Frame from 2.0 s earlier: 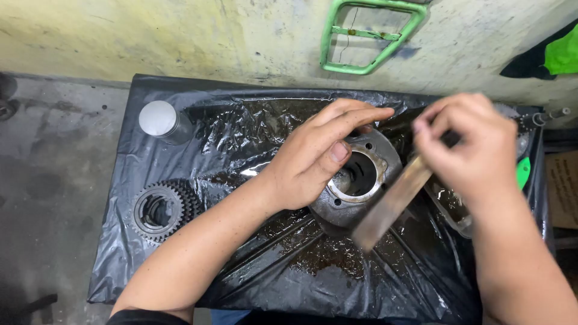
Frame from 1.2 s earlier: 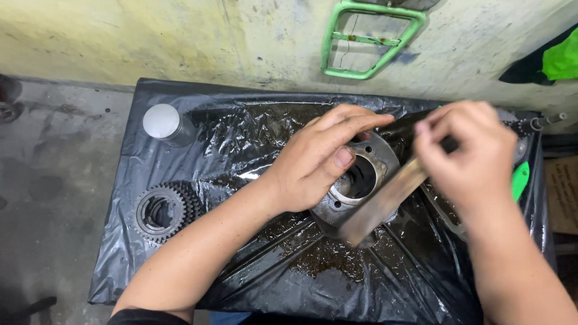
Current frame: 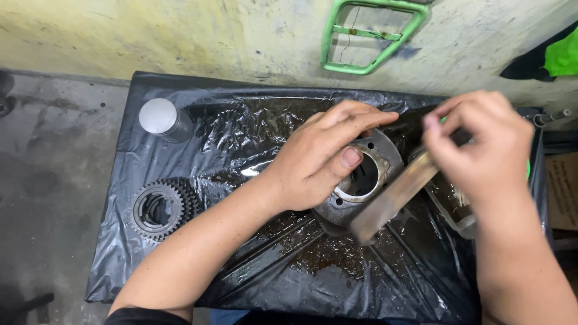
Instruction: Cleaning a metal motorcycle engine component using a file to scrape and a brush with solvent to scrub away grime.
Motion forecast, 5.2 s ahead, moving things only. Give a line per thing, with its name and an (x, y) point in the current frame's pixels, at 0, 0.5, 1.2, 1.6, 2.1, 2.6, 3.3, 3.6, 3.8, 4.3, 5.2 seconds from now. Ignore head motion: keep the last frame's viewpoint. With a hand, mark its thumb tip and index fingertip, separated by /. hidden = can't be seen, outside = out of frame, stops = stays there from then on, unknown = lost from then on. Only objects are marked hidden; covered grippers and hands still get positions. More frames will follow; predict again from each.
wooden-handled wire brush: (408, 182) (402, 188) (416, 171) (426, 160) (425, 158) (423, 160) (388, 196) (423, 157) (389, 192) (383, 199) (415, 171)
right hand: (431, 117)/(443, 139) (422, 122)/(435, 142) (442, 107)/(453, 129) (451, 99)/(464, 124) (443, 98)/(457, 117) (438, 102)/(450, 116) (396, 134)/(409, 137) (443, 100)/(452, 111) (401, 131)/(414, 136) (393, 137)/(404, 140) (430, 111)/(443, 119)

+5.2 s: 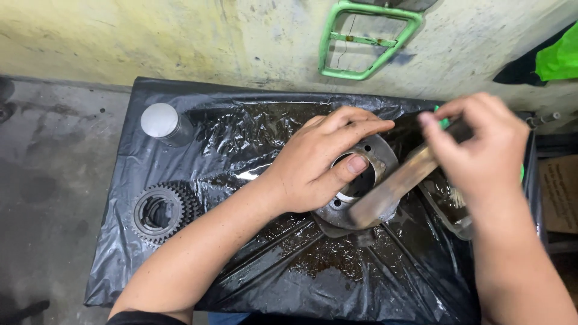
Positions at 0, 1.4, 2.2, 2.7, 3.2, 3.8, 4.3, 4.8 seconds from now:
wooden-handled wire brush: (411, 173) (428, 162) (407, 177) (406, 177) (410, 171) (388, 197) (399, 182) (413, 169)
right hand: (425, 114)/(437, 122) (440, 104)/(455, 116) (420, 119)/(434, 127) (417, 121)/(431, 125) (425, 116)/(437, 120) (398, 135)/(409, 140) (417, 123)/(424, 127) (428, 112)/(438, 113)

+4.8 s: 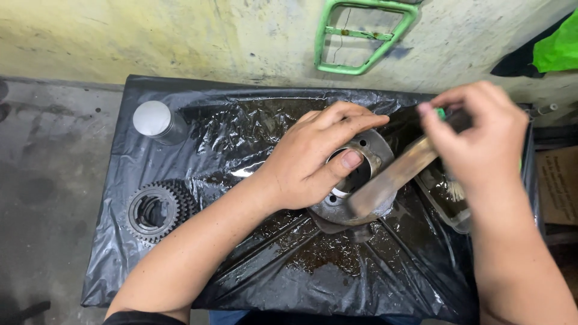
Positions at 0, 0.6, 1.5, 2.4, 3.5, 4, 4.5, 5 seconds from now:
wooden-handled wire brush: (410, 163) (396, 179) (432, 153) (405, 171) (396, 188) (382, 200) (378, 198) (380, 196)
right hand: (425, 105)/(435, 106) (406, 119)/(418, 122) (444, 96)/(459, 95) (411, 108)/(426, 113) (395, 131)/(408, 122) (379, 141)/(391, 136) (380, 138)/(392, 134) (385, 134)/(397, 135)

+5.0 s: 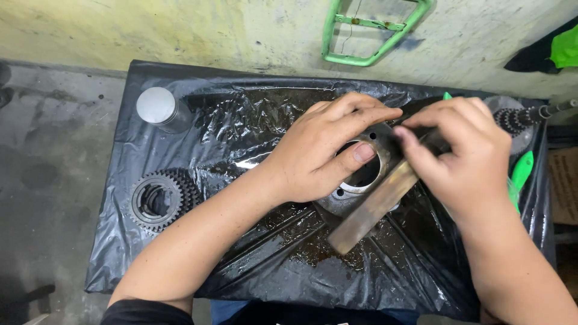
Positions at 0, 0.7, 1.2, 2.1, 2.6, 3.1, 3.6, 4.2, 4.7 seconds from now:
wooden-handled wire brush: (389, 190) (403, 180) (398, 183) (416, 160) (420, 155) (426, 150) (423, 155) (427, 151) (433, 145)
right hand: (397, 127)/(409, 128) (407, 116)/(420, 115) (403, 118)/(416, 118) (433, 102)/(443, 106) (438, 98)/(445, 101) (441, 94)/(450, 93) (436, 99)/(449, 95) (447, 96)/(469, 77) (449, 90)/(483, 64)

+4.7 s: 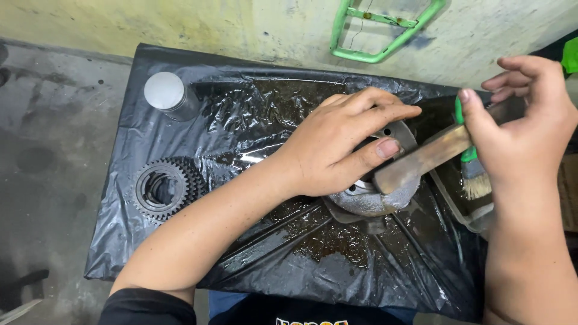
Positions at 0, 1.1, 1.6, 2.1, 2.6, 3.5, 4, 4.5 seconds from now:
wooden-handled wire brush: (446, 145) (447, 143) (440, 148) (438, 160) (433, 169) (405, 185) (394, 189) (420, 167)
right hand: (467, 90)/(505, 64) (465, 88)/(485, 72) (457, 94)/(474, 75) (451, 99)/(472, 76) (439, 108)/(462, 85) (414, 127)/(428, 108) (402, 131)/(420, 111) (438, 110)/(453, 94)

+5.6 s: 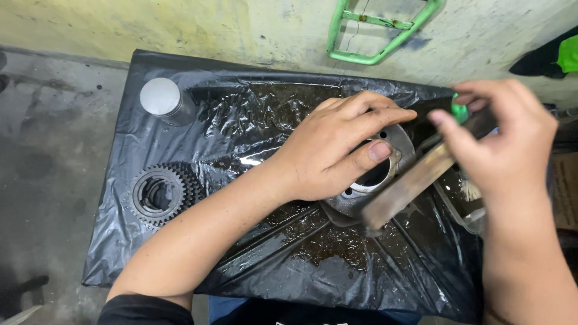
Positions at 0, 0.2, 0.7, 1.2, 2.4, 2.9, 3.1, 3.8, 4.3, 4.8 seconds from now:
wooden-handled wire brush: (431, 166) (407, 194) (401, 193) (408, 181) (399, 187) (396, 191) (413, 181) (442, 152) (430, 170) (412, 188)
right hand: (432, 112)/(456, 90) (404, 139)/(421, 114) (406, 133)/(419, 116) (415, 124)/(444, 88) (404, 132)/(429, 104) (405, 136)/(430, 109) (418, 125)/(447, 98) (459, 96)/(485, 76) (437, 112)/(459, 89) (413, 131)/(428, 106)

